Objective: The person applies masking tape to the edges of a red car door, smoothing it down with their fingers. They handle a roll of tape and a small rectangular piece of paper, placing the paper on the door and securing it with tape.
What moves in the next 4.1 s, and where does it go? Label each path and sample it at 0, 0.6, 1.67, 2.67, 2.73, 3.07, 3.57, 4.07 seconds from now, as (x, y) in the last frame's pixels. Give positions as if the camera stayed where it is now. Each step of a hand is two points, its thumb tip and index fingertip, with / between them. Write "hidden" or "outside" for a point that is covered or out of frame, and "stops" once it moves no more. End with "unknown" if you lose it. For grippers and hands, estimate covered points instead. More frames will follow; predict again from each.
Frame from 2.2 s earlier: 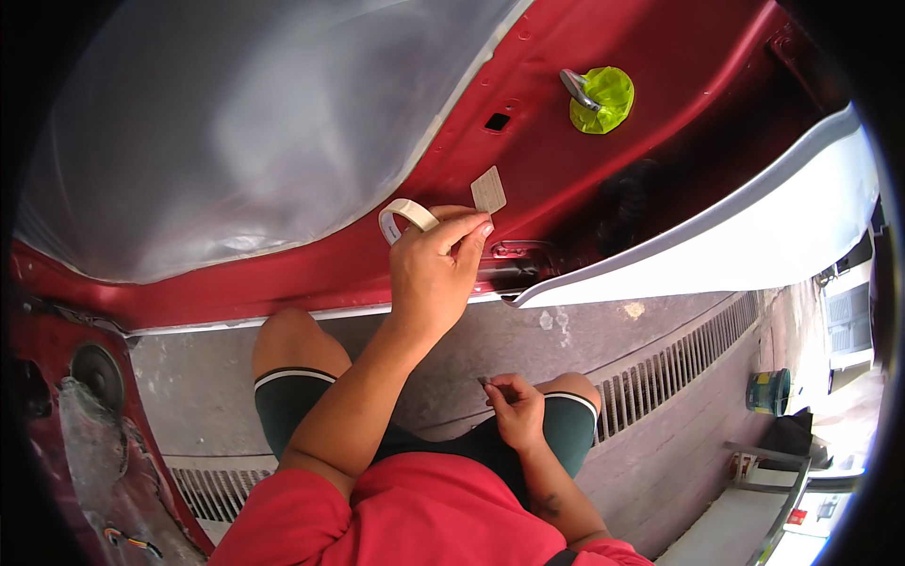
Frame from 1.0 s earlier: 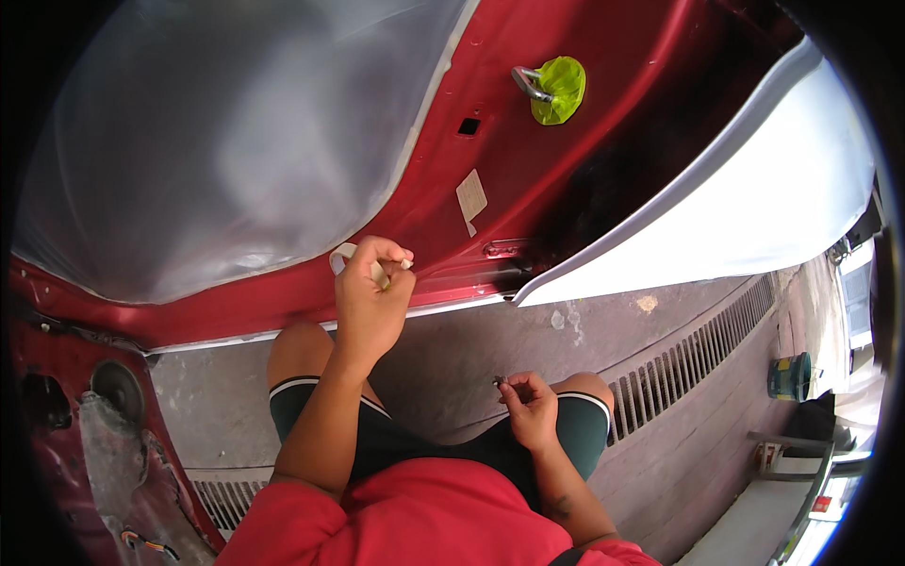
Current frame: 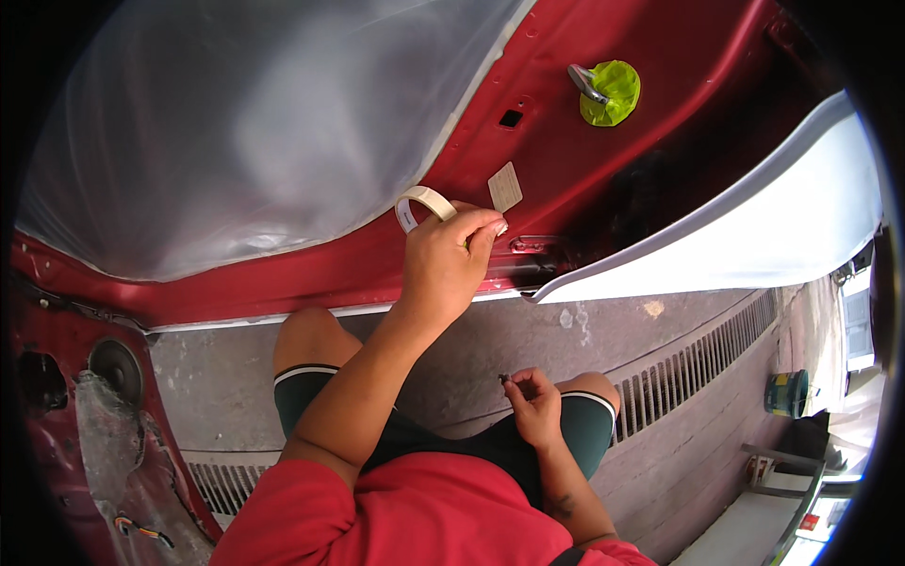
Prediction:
roll of masking tape: (424, 209) (422, 214) (336, 226) (393, 317) (395, 326) (403, 320) (391, 325) (397, 352)
small dark blade: (503, 379) (503, 377) (509, 377) (506, 374) (507, 377) (519, 364) (530, 351) hidden
small yellow cutter: hidden hidden hidden (425, 361) (428, 382) (413, 367) (423, 368) hidden
left hand: (496, 222)/(496, 215) (496, 224)/(496, 215) (371, 222)/(366, 195) (424, 326)/(427, 341) (428, 345)/(443, 336) (411, 350)/(417, 364) (414, 348)/(426, 355) (448, 344)/(456, 345)
right hand: (507, 382)/(511, 381) (507, 381)/(511, 380) (510, 381)/(514, 379) (510, 383)/(507, 375) (514, 382)/(515, 367) (523, 365)/(519, 359) (526, 350)/(536, 347) (461, 367)/(445, 358)

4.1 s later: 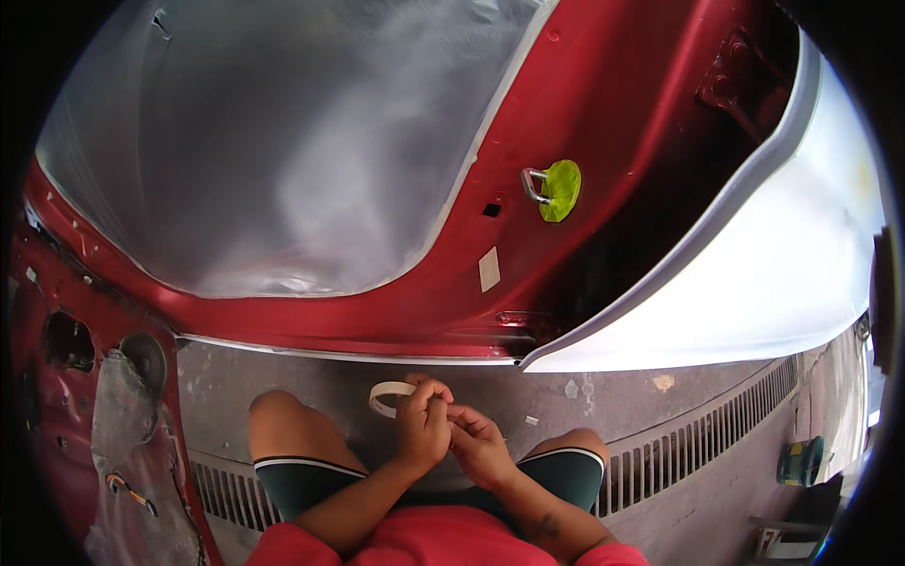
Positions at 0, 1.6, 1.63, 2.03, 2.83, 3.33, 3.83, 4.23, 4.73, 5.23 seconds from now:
roll of masking tape: (392, 399) (490, 409) (497, 408) (496, 406) (493, 415) (477, 411) (469, 423) (452, 431) (456, 440) (484, 442)
left hand: (437, 399)/(444, 401) (445, 434)/(455, 429) (443, 434)/(453, 431) (435, 441)/(441, 446) (401, 432)/(404, 433) (436, 438)/(430, 440) (452, 431)/(443, 412) (495, 304)/(473, 255) (525, 197)/(520, 164) (536, 196)/(536, 185)
right hand: (448, 421)/(436, 411) (495, 401)/(492, 388) (492, 402)/(491, 387) (493, 399)/(492, 385) (483, 402)/(483, 383) (468, 407)/(467, 392) (456, 428)/(459, 404) (444, 432)/(448, 406) (446, 448)/(446, 422) (478, 448)/(481, 417)

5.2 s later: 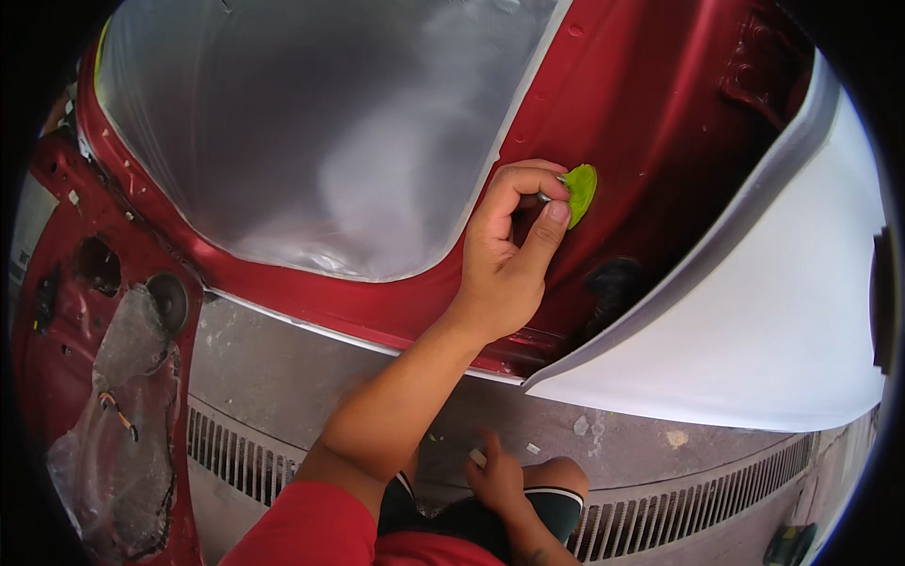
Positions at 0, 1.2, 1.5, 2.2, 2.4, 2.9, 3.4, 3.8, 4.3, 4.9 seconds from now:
roll of masking tape: (478, 458) (539, 479) (561, 434) (536, 446) (511, 455) (484, 431) (592, 283) (574, 291) (571, 302) (576, 303)
strip of masking tape: hidden hidden hidden hidden hidden hidden (569, 170) (586, 204) (585, 213) (583, 215)
left hand: (562, 206)/(564, 195) (582, 226)/(583, 209) (578, 230)/(588, 209) (490, 412)/(527, 403) (468, 425)/(496, 405) (479, 369)/(484, 369) (555, 149)/(552, 149) (585, 169)/(577, 170) (586, 174)/(585, 179) (576, 174)/(587, 184)
right hand: (470, 463)/(482, 433) (489, 493)/(513, 494) (509, 455)/(523, 457) (510, 480)/(519, 471) (484, 494)/(493, 479) (467, 497)/(478, 461) (615, 250)/(629, 219) (594, 256)/(612, 233) (580, 287)/(600, 254) (581, 288)/(602, 254)

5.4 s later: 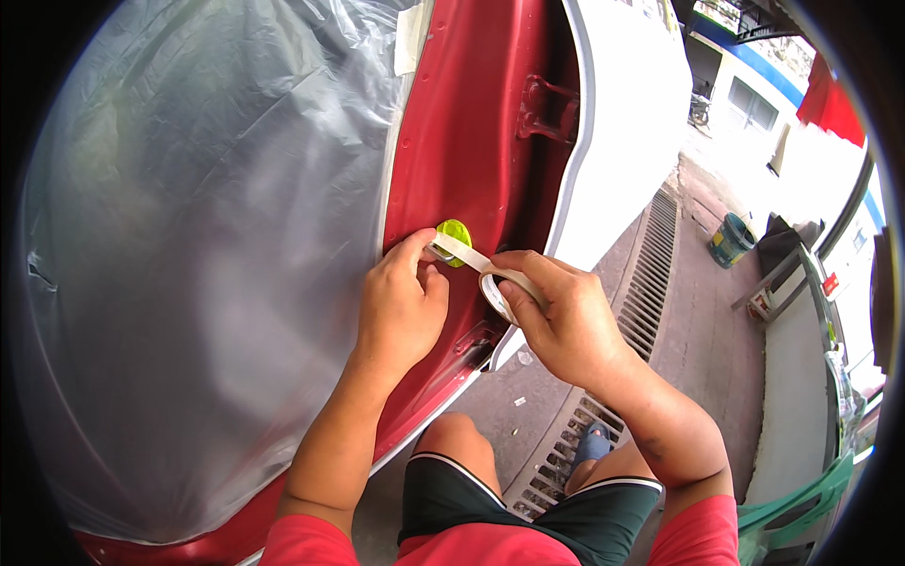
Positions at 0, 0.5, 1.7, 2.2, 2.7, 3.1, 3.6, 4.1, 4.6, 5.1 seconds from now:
roll of masking tape: (512, 296) (500, 313) (476, 325) (481, 349) (473, 376) (496, 426) (636, 198) (585, 202) (611, 343) (577, 385)
strip of masking tape: (461, 250) (461, 256) (460, 269) (466, 268) (465, 260) (463, 250) (453, 243) stops
left hand: (431, 268)/(432, 235) (431, 270)/(427, 248) (456, 277)/(437, 266) (483, 300)/(478, 306) (478, 302)/(472, 305) (445, 282)/(440, 281) (424, 250)/(420, 243) (422, 235)/(422, 225) (431, 237)/(440, 240) (437, 239)/(435, 231)
right hand: (508, 291)/(500, 265) (505, 297)/(493, 275) (489, 324)/(493, 302) (502, 315)/(502, 317) (487, 336)/(494, 334) (503, 401)/(508, 394) (509, 264)/(500, 230) (487, 282)/(481, 235) (526, 386)/(534, 364) (522, 417)/(531, 401)

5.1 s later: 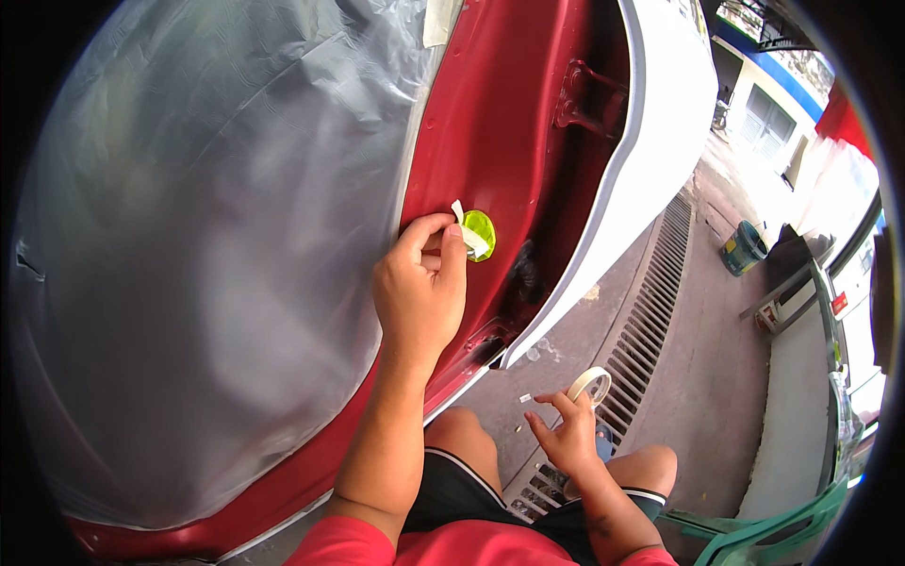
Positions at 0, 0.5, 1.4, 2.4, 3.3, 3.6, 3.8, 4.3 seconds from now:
roll of masking tape: (588, 389) (582, 395) (569, 398) (553, 400) (562, 405) (565, 406) (557, 408) (531, 419)
left hand: (456, 229)/(453, 221) (454, 225)/(454, 214) (471, 264)/(463, 223) (463, 291)/(452, 226) (456, 246)/(471, 238) (459, 258)/(471, 244) (469, 257)/(473, 236) (469, 257)/(445, 213)
right hand: (529, 418)/(540, 402) (526, 425)/(535, 409) (515, 428)/(524, 413) (506, 433)/(513, 417) (512, 437)/(520, 420) (516, 437)/(523, 421) (513, 440)/(520, 421) (522, 432)/(530, 404)

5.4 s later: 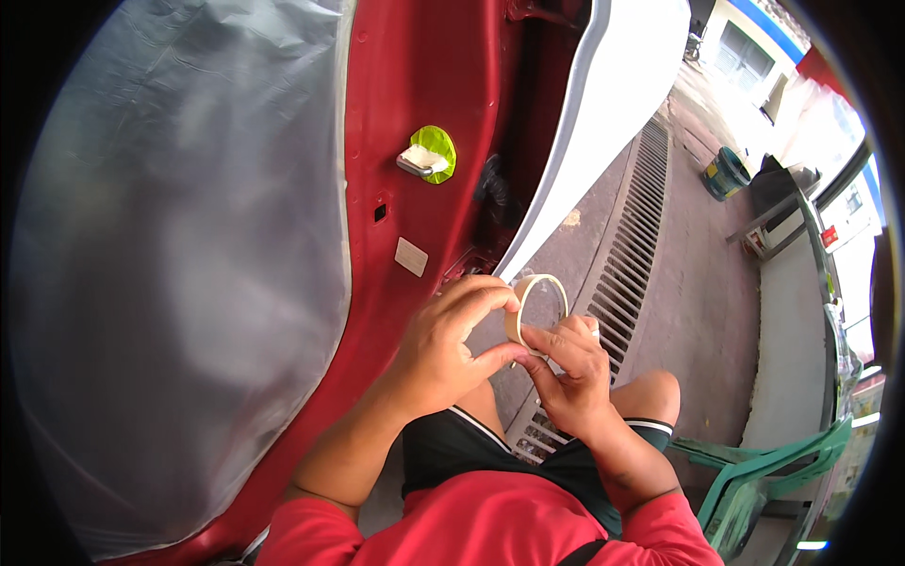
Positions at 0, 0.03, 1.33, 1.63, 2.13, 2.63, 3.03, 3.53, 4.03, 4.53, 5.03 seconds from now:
roll of masking tape: (537, 313) (536, 313) (528, 334) (527, 333) (506, 331) (524, 258) (477, 246) (469, 250) (464, 243) (449, 250) (459, 263)
left hand: (523, 354)/(514, 307) (521, 355)/(511, 310) (506, 366)/(496, 327) (498, 357)/(493, 330) (475, 334)/(468, 329) (423, 176)/(409, 182) (391, 140)/(385, 141) (387, 145)/(382, 140) (395, 190)/(400, 155) (399, 202)/(414, 175) (385, 208)/(408, 155)
right hand: (517, 358)/(518, 332) (517, 359)/(517, 333) (515, 383)/(509, 350) (516, 381)/(508, 349) (510, 373)/(495, 339) (515, 264)/(512, 218) (478, 222)/(463, 193) (474, 229)/(458, 199) (469, 235)/(457, 201) (456, 245)/(444, 207) (478, 236)/(478, 224)

